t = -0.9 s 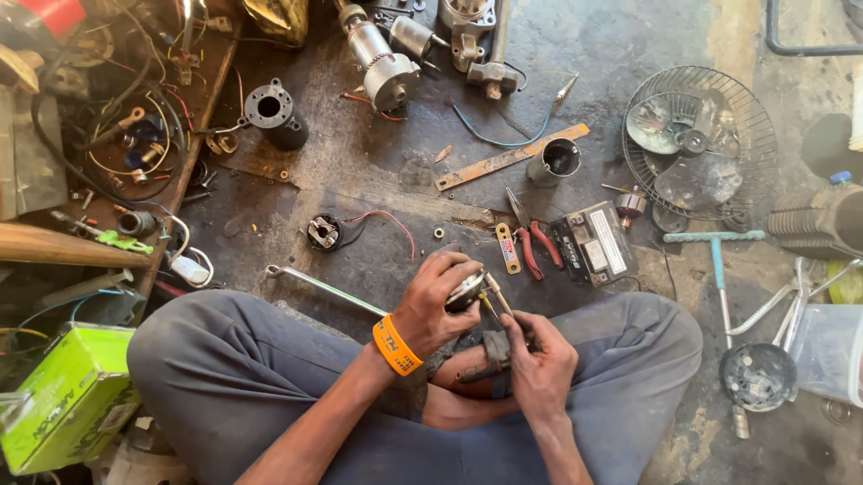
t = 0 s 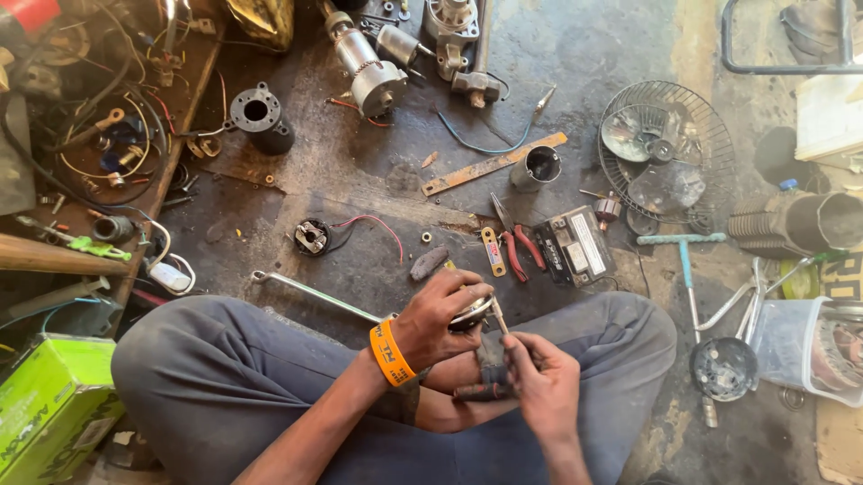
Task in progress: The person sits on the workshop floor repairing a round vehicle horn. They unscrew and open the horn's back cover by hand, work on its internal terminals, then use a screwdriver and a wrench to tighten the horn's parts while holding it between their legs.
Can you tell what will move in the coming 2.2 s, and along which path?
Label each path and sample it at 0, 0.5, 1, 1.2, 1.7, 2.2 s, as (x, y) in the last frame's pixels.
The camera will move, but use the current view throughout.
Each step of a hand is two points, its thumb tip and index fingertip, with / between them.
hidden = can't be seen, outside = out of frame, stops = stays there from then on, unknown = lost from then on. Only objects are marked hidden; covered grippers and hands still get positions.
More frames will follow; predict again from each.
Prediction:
round vehicle horn: (469, 313) (473, 318) (479, 328) (480, 329) (455, 291) (451, 295)
socket wrench with red-black handle: (512, 349) (515, 350) (522, 358) (521, 373) (655, 401) (529, 405)
left hand: (477, 335)/(490, 289) (481, 343)/(496, 295) (484, 353)/(500, 303) (484, 352)/(501, 307) (471, 302)/(472, 274) (440, 275)/(449, 273)
right hand: (510, 341)/(502, 340) (511, 346)/(509, 349) (518, 354)/(513, 360) (526, 354)/(518, 366) (633, 413)/(585, 390) (534, 437)/(533, 387)

